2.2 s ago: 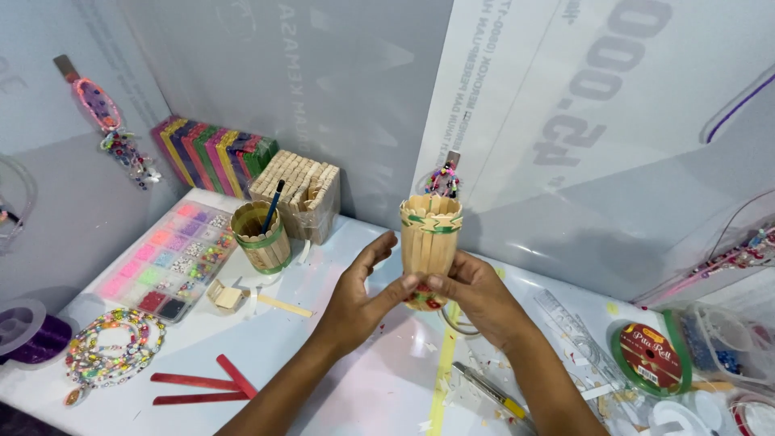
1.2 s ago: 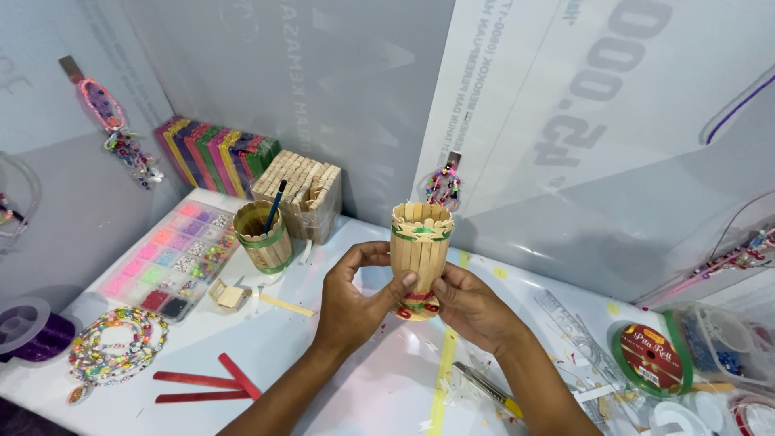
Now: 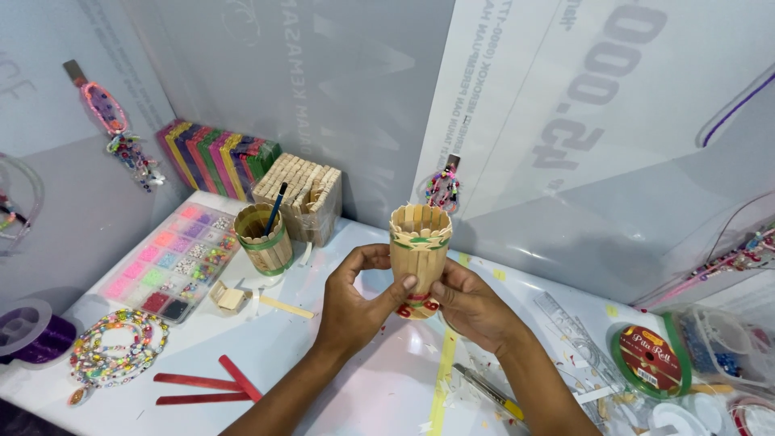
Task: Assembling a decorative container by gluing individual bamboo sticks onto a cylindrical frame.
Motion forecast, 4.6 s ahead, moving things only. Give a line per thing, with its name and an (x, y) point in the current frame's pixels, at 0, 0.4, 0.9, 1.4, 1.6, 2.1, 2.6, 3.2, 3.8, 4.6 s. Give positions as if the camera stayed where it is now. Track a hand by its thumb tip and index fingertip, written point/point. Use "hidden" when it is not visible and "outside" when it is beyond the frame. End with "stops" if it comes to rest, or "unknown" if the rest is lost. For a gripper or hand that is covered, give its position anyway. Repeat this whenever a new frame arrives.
wooden stick cup with red ribbon: (419, 257) (394, 256) (414, 253) (419, 254) (416, 256) (418, 261) (416, 251) (384, 241) (391, 244) (384, 245)
left hand: (416, 280)/(394, 250) (425, 291)/(400, 254) (415, 309)/(358, 225) (396, 264)/(388, 263) (394, 261)/(385, 276) (388, 262)/(379, 277) (378, 250)/(378, 243) (391, 257)/(385, 231) (393, 267)/(386, 230) (382, 259)/(386, 230)
right hand: (426, 285)/(407, 257) (399, 297)/(409, 252) (418, 277)/(440, 237) (434, 267)/(444, 238) (432, 267)/(440, 239) (427, 302)/(459, 213) (435, 303)/(451, 230) (379, 323)/(411, 249) (387, 300)/(406, 248) (383, 301)/(405, 249)

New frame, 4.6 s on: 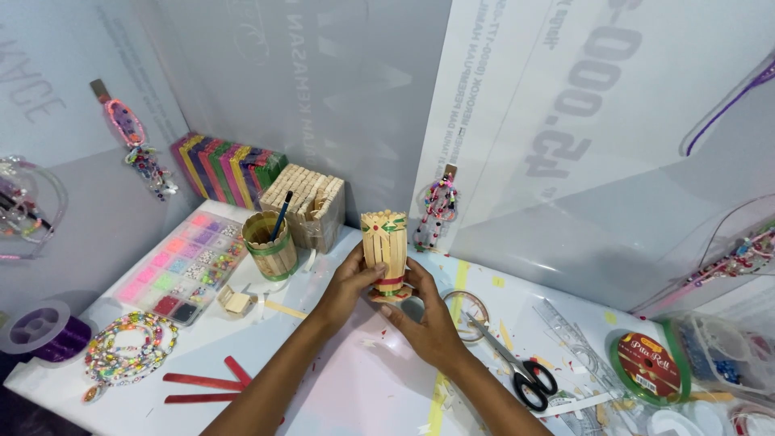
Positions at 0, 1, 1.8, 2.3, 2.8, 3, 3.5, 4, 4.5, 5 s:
wooden stick cup with red ribbon: (385, 252) (394, 262) (396, 257) (404, 252) (398, 249) (383, 247) (378, 254) (372, 240) (346, 247) (324, 264)
left hand: (383, 266)/(388, 238) (407, 290)/(400, 260) (278, 244)/(261, 230) (274, 247)/(268, 243) (282, 220)/(272, 220) (360, 264)/(343, 237) (394, 284)/(377, 242) (264, 221)/(266, 207) (213, 224)/(218, 209) (199, 225)/(207, 209)
right hand: (384, 306)/(406, 256) (389, 306)/(392, 275) (390, 290)/(399, 263) (391, 286)/(418, 255) (384, 283)/(409, 250) (371, 283)/(393, 247) (370, 294)/(385, 256) (356, 274)/(372, 234) (334, 283)/(352, 242) (325, 308)/(334, 260)

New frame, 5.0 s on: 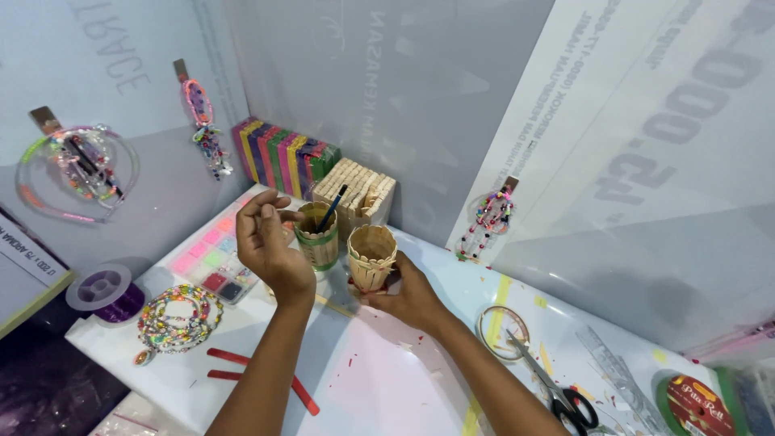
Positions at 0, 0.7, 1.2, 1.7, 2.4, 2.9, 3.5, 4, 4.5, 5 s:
blue pencil: (331, 208) (331, 208) (331, 208) (331, 208) (331, 208) (331, 208) (351, 220) (370, 230) (379, 230) (379, 230)
left hand: (262, 209)/(270, 195) (292, 218)/(294, 201) (500, 366)/(475, 364) (466, 339)/(450, 349) (442, 311)/(422, 324) (366, 232)/(365, 233) (335, 165)/(328, 154) (385, 183)/(379, 175) (387, 180)/(328, 120) (395, 189)/(369, 153)
right hand: (363, 304)/(376, 257) (540, 384)/(551, 384) (515, 385)/(523, 381) (553, 392)/(554, 390) (591, 351)/(601, 338) (582, 343)/(592, 333) stops

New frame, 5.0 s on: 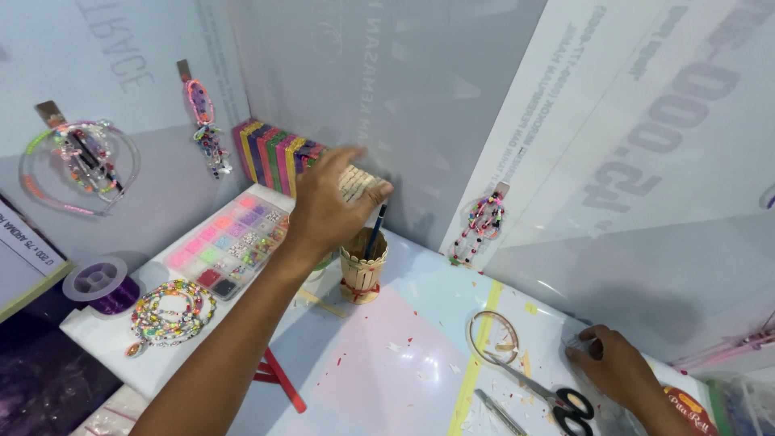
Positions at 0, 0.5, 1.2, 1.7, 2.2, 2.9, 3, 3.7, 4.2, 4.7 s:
clear plastic ruler: (578, 335) (578, 335) (593, 342) (578, 228) (394, 191) (382, 207) stops
left hand: (389, 187)/(365, 152) (389, 204)/(385, 185) (407, 259)/(404, 230) (382, 276)/(386, 299) (298, 234)/(313, 233) (314, 241)/(310, 225) (332, 266)/(327, 225) (344, 292)/(340, 292) (361, 283)/(337, 303) (330, 280)/(324, 278)
right hand: (569, 350)/(582, 343) (571, 354)/(588, 338) (585, 340)/(595, 335) (621, 201)/(620, 212) (403, 153)/(404, 154) (440, 161)/(445, 149) (486, 181)/(490, 167) (511, 297)/(503, 279) (563, 346)/(559, 338) (544, 356)/(538, 346)

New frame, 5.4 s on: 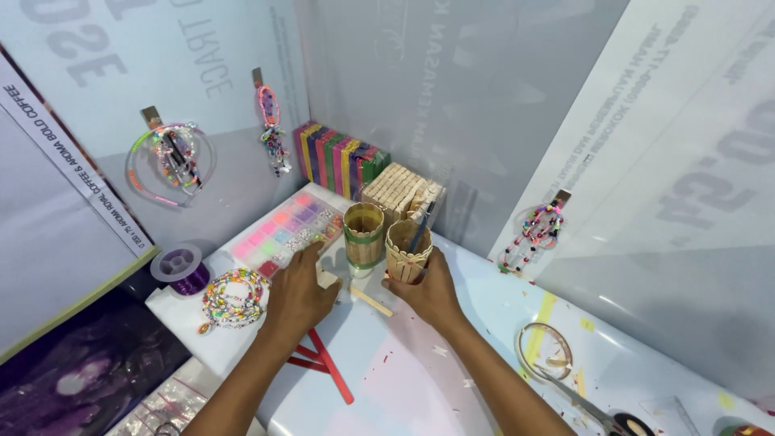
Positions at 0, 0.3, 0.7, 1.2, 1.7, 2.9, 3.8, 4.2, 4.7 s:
wooden stick cup with red ribbon: (407, 254) (413, 258) (388, 296) (317, 279) (309, 280) stops
blue pencil: (421, 228) (421, 228) (398, 261) (321, 246) (313, 242) stops
clear plastic ruler: (430, 210) (430, 210) (411, 240) (322, 217) (313, 206) stops
black-handled scissors: (602, 419) (602, 419) (602, 419) (602, 419) (602, 419) (584, 398) (432, 277) (444, 278) (444, 278)
thin white tape roll: (545, 352) (545, 352) (545, 352) (545, 352) (545, 352) (545, 352) (545, 352) (540, 349) (521, 366)
red craft stick: (306, 354) (306, 354) (306, 354) (306, 354) (297, 360) (442, 386) stops
red craft stick: (306, 365) (306, 365) (306, 365) (306, 365) (297, 371) hidden (454, 399) stops
left hand: (334, 286)/(318, 245) (336, 269)/(325, 234) (316, 261)/(311, 232) (301, 361)/(302, 340) (323, 396)/(315, 356) (463, 377)/(475, 356) (409, 296)/(413, 286) (412, 300)/(416, 291) (502, 367)/(534, 340)
right hand: (379, 281)/(411, 248) (388, 285)/(415, 256) (364, 332)/(383, 284) (299, 311)/(321, 265) (331, 383)/(339, 340) (594, 412)/(588, 405) (438, 277)/(436, 283) (526, 329)/(537, 338) (541, 388)/(537, 388)

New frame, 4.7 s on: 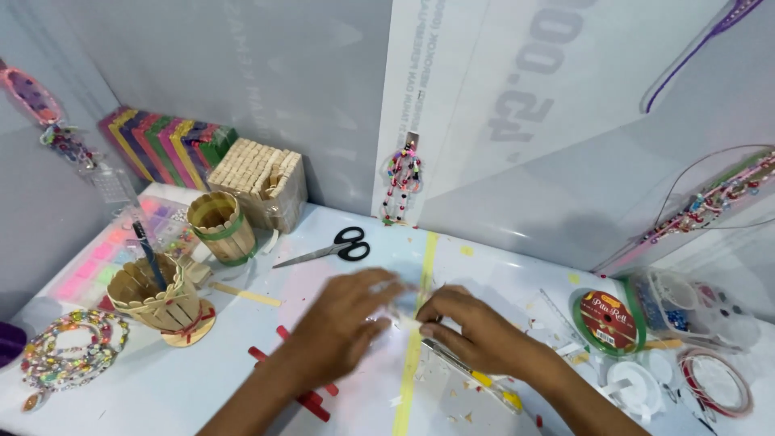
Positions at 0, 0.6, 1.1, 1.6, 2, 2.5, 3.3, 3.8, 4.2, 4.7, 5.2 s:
thin white tape roll: (406, 314) (406, 299) (275, 294) (259, 307) stops
yellow utility knife: (476, 374) (476, 374) (468, 369) (454, 311) (382, 280) (291, 286) stops
left hand: (385, 322)/(405, 287) (367, 281)/(379, 311) (283, 326)/(291, 314) (264, 331)/(272, 315) (326, 347)/(335, 333) (312, 383)/(313, 372) (376, 337)/(381, 319) (402, 339)/(364, 288) (423, 349)/(401, 292) (454, 365)/(428, 307) (389, 299)/(356, 265)
right hand: (422, 328)/(421, 329) (433, 301)/(416, 306) (467, 382)/(480, 377) (450, 307)/(457, 316) (391, 279)/(381, 270) (324, 293)/(320, 276) (512, 273)/(496, 278) (402, 289)/(409, 249) (476, 329)/(451, 298) (442, 346)/(429, 305) (394, 271)/(393, 239)

